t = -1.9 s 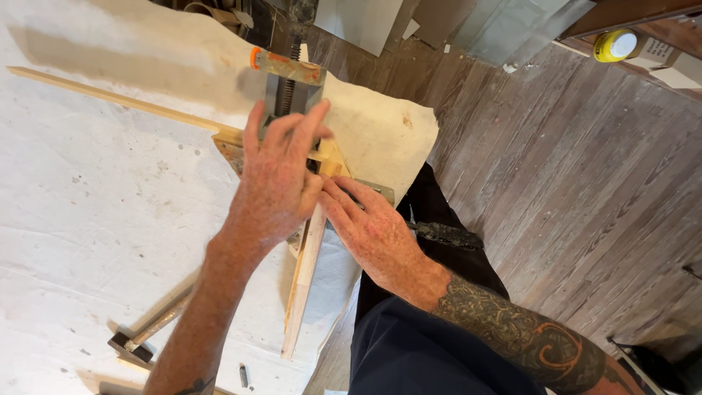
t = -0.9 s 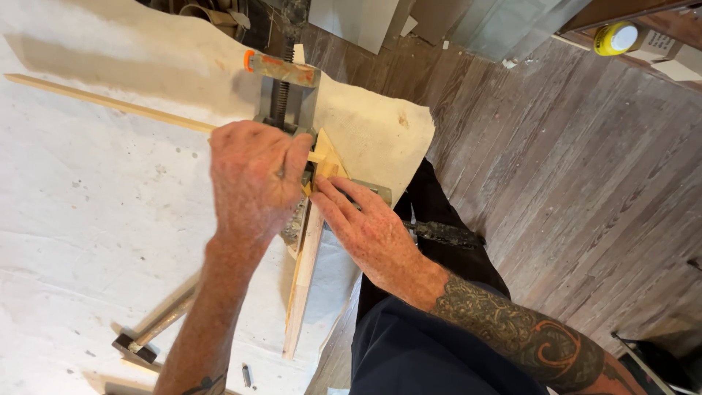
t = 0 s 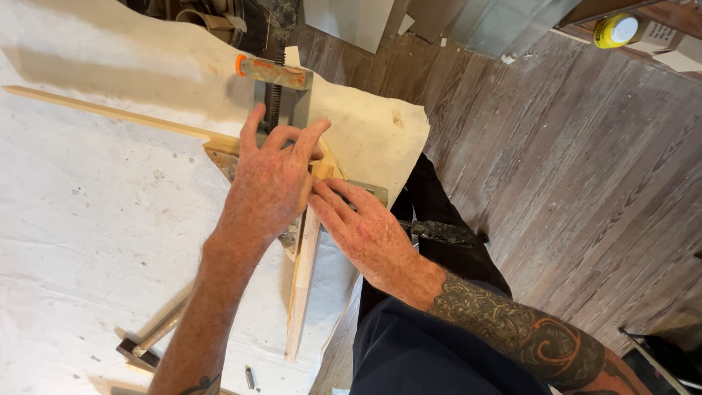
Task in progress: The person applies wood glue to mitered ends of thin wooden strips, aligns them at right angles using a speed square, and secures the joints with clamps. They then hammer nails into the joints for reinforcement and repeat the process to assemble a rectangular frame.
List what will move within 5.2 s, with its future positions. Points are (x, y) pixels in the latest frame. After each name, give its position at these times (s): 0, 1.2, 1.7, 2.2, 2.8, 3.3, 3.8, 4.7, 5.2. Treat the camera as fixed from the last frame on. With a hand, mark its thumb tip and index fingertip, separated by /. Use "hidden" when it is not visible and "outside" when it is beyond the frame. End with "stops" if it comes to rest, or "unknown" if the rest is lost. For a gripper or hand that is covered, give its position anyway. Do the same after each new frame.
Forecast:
black clamp screw handle: (448, 233) (448, 233) (448, 233) (448, 233) (448, 233) (447, 231) (442, 234) (426, 230) (426, 226)
left hand: (302, 168)/(323, 123) (291, 193)/(351, 137) (317, 191)/(313, 163) (307, 208)/(317, 168) (311, 212)/(318, 169) (309, 211)/(314, 168) (308, 211)/(315, 170) (309, 207)/(318, 166) (310, 202)/(317, 159)
right hand: (337, 207)/(309, 191) (339, 208)/(312, 192) (342, 217)/(313, 191) (342, 214)/(314, 194) (361, 248)/(354, 209) (460, 236)/(448, 223) (443, 249)/(441, 214) (403, 236)/(437, 247) (421, 258)/(443, 229)

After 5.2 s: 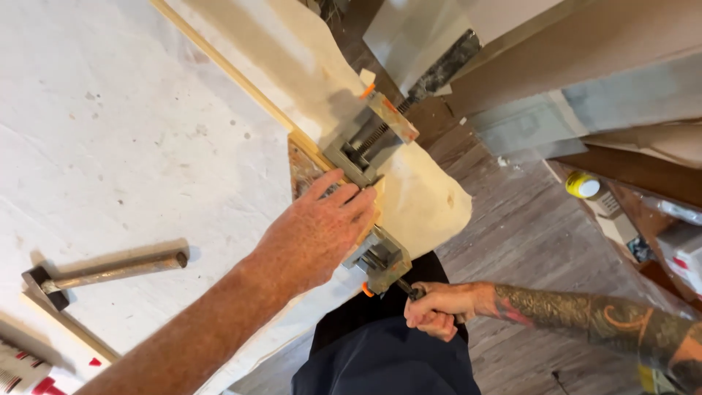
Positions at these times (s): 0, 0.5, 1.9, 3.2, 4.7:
black clamp screw handle: (426, 300) (421, 304) (421, 304) (428, 302) (425, 315)
left hand: (343, 239)/(368, 206) (350, 233)/(354, 230) (353, 349)/(362, 357) (432, 296)/(443, 281) (440, 295)/(444, 306)
right hand: (408, 325)/(437, 308) (387, 249)/(391, 199) (508, 259)/(498, 296) (380, 204)/(402, 200) (456, 96)/(449, 52)

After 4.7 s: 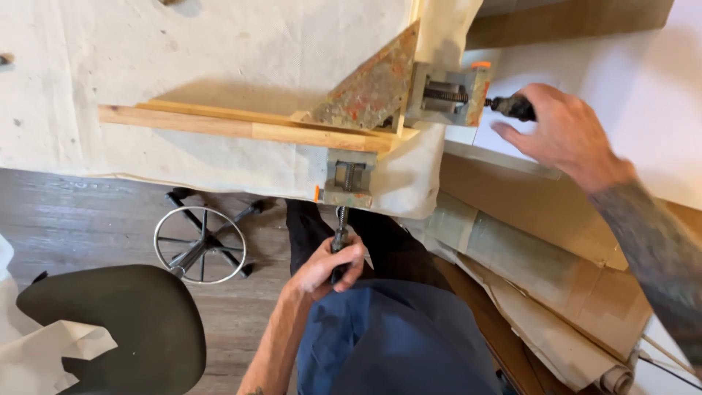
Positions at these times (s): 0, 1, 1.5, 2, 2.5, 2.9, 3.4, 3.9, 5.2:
black clamp screw handle: (339, 252) hidden hidden (317, 251) (317, 251) (317, 251) (317, 251) (317, 251) hidden
black clamp screw handle: (522, 108) (502, 115) (504, 114) (492, 113) stops
left hand: (363, 248)/(351, 261) (371, 196)/(364, 176) (392, 193)/(404, 178) (19, 155)/(21, 144) outside outside outside outside outside
right hand: (498, 131)/(522, 102) (482, 132)/(499, 138) (484, 136)/(509, 129) (518, 149)/(513, 137) (231, 207)/(228, 185) outside/(45, 153) outside outside outside

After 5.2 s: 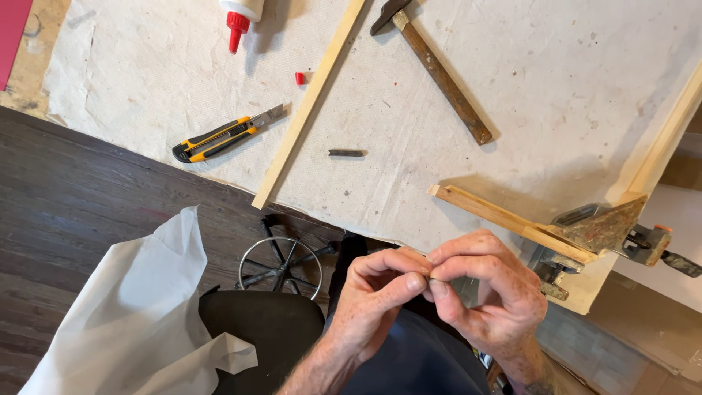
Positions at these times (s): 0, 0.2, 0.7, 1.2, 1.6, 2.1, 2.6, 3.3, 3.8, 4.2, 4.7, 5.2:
small metal V-nail: (428, 275) (431, 277) (435, 275) (426, 267) (433, 282) (441, 301) (443, 321) (446, 321) (445, 331) (443, 319) (431, 300) (408, 257)
left hand: (420, 281)/(426, 281) (426, 286)/(422, 273) (426, 280)/(427, 270) (417, 269)/(414, 260) (421, 283)/(420, 275) (440, 308)/(429, 299) (433, 315)/(428, 316) (436, 314)/(432, 316) (435, 327)/(428, 325) (436, 326)/(439, 315) (423, 300)/(428, 300) (405, 257)/(404, 254)
right hand: (434, 276)/(440, 276) (437, 274)/(443, 280) (441, 273)/(435, 290) (436, 269)/(433, 264) (442, 278)/(434, 279) (446, 288)/(437, 293) (480, 306)/(467, 332) (451, 317)/(447, 315) (461, 321)/(456, 334) (444, 318)/(432, 310) (435, 299)/(429, 301) (411, 263)/(411, 258)

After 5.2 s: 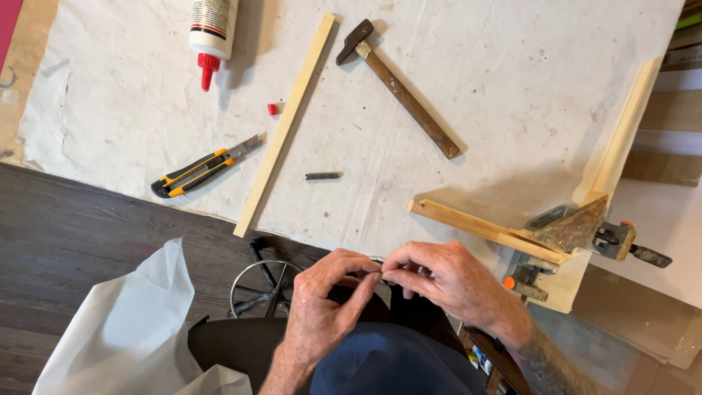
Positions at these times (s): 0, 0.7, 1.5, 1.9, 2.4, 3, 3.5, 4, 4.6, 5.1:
wooden-handled hammer: (401, 92) (448, 78) (607, 220) (595, 221) (618, 235) (618, 306) (612, 301) (635, 298) (619, 303) (609, 296)
small metal V-nail: (382, 274) (496, 286) (577, 251) (574, 252) hidden hidden hidden hidden hidden hidden
left hand: (379, 275)/(378, 272) (492, 286)/(498, 286) (573, 253)/(570, 254) (567, 252)/(569, 254) (568, 252)/(571, 260) (564, 253)/(570, 260) (564, 253)/(570, 259) (565, 254)/(571, 261) (545, 262)/(577, 225) (543, 258)/(572, 221)
right hand: (386, 280)/(386, 274) (464, 110)/(467, 104) (577, 250)/(593, 258) (573, 249)/(590, 257) (599, 260)/(609, 258) (617, 338)/(623, 307) (614, 336)/(619, 306) (631, 341)/(646, 304) (621, 349)/(612, 325) (617, 344)/(611, 321)

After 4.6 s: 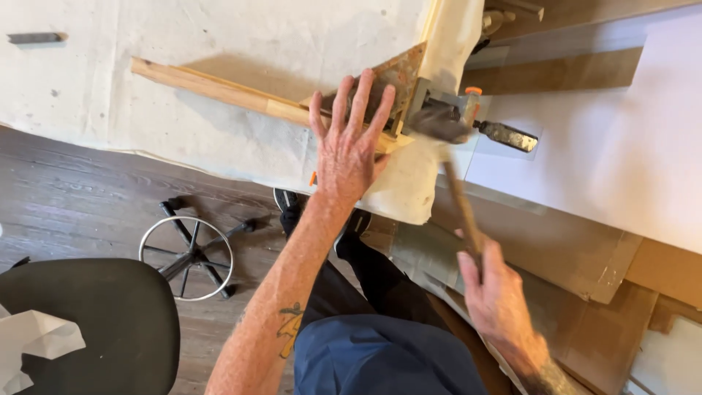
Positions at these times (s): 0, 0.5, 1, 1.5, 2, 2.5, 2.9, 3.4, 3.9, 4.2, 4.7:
wooden-handled hammer: (458, 195) (451, 190) (495, 203) (452, 193) (512, 190) outside outside outside stops
black clamp screw handle: hidden hidden hidden hidden hidden hidden hidden hidden (343, 231) (335, 241) (341, 256)
left hand: (388, 160)/(389, 87) (390, 157)/(388, 86) (393, 156)/(390, 85) (389, 159)/(388, 88) (396, 155)/(386, 85) (395, 171)/(398, 129) (375, 157)/(382, 130) (409, 189)/(418, 166) (368, 225)/(349, 240) (355, 232)/(341, 253) (358, 255)/(337, 253)
right hand: (464, 256)/(464, 231) (462, 251)/(466, 228) (481, 262)/(482, 236) (461, 247)/(463, 229) (499, 257)/(488, 242) outside outside outside (470, 154)/(494, 164) (482, 149)/(510, 151) (525, 117)/(514, 165)

